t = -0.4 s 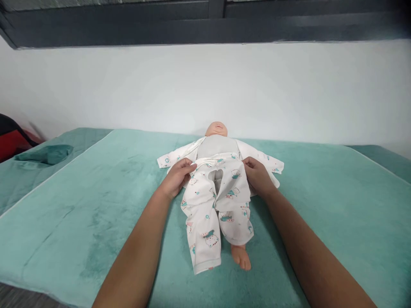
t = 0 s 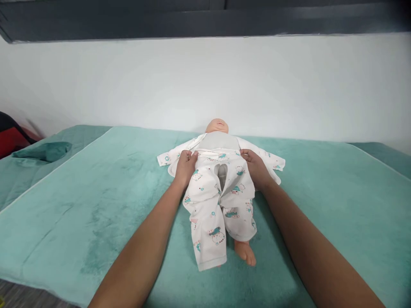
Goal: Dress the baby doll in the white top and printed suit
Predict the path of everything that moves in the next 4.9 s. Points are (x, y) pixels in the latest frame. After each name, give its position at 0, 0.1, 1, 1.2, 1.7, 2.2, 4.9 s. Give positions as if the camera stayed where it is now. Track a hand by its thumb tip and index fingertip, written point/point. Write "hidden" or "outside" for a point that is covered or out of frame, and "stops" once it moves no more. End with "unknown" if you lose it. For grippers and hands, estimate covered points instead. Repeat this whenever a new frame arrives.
white printed baby pants: (220, 197) (220, 197) (223, 200) (224, 200) (224, 199) (226, 202) (222, 192)
left hand: (197, 153)/(193, 158) (197, 151)/(195, 157) (208, 156)/(213, 160) (206, 156)/(212, 157) (205, 155)/(208, 161) (201, 156)/(203, 155) (201, 163)/(201, 160)

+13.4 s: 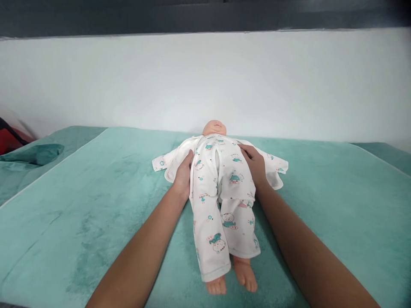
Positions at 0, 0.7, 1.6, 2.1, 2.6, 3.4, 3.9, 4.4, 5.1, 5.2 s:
white printed baby pants: (222, 198) (221, 201) (221, 202) (221, 204) (219, 200) (223, 216) (225, 222) (224, 226) (223, 210) (223, 211)
right hand: (241, 151)/(235, 149) (220, 139)/(222, 140) (222, 138)/(226, 142) (223, 137)/(228, 141) (225, 138)/(227, 140) outside/(232, 300) (232, 303)/outside (264, 292)/(262, 276) (258, 267)/(253, 256) (262, 278)/(255, 269)

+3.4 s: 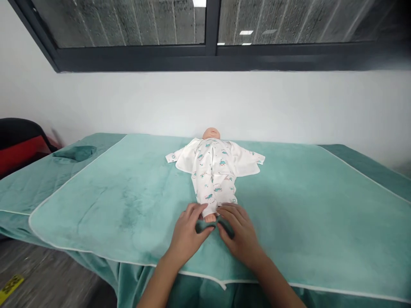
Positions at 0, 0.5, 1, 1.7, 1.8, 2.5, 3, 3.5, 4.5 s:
left hand: (210, 226)/(208, 207) (204, 222)/(203, 211) (193, 226)/(200, 217) (228, 224)/(227, 203) (231, 223)/(229, 202) (224, 215)/(225, 215) (201, 203)/(203, 201) (198, 189)/(194, 200) (207, 225)/(214, 224)
right hand: (223, 225)/(218, 214) (218, 219)/(216, 222) (236, 214)/(235, 205) (234, 206)/(232, 203) (235, 208)/(232, 207) (240, 218)/(242, 219) (242, 220)/(244, 224) (238, 177)/(236, 178) (239, 179)/(237, 179)

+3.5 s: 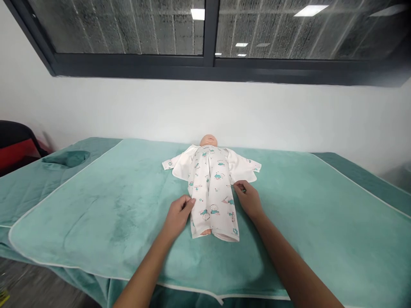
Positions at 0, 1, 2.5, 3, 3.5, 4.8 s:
white long-sleeved baby top: (211, 161) (211, 161) (211, 161) (211, 161) (211, 161) (201, 167)
left hand: (196, 199)/(191, 211) (205, 237)/(212, 237) unknown
right hand: (235, 186)/(234, 186) (236, 188)/(234, 188) (215, 183)/(215, 181) (219, 178)/(216, 176) (221, 189)/(220, 186) (219, 168)/(214, 170)

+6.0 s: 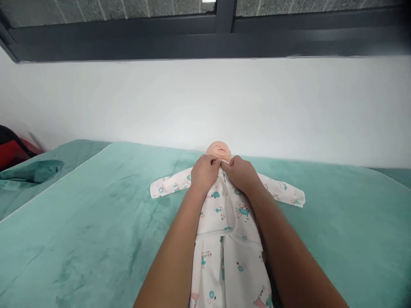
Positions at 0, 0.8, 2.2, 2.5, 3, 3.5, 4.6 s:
left hand: (219, 161)/(220, 168) (219, 160)/(221, 162) (223, 163)/(223, 167) (223, 163)/(223, 167) (228, 164)/(230, 165) (222, 166)/(227, 162) (221, 166)/(221, 170)
right hand: (222, 165)/(230, 170) (227, 159)/(226, 161) (226, 168)/(225, 165) (231, 169)/(226, 168) (225, 166)/(227, 165) (225, 168)/(227, 162) (236, 170)/(227, 168)

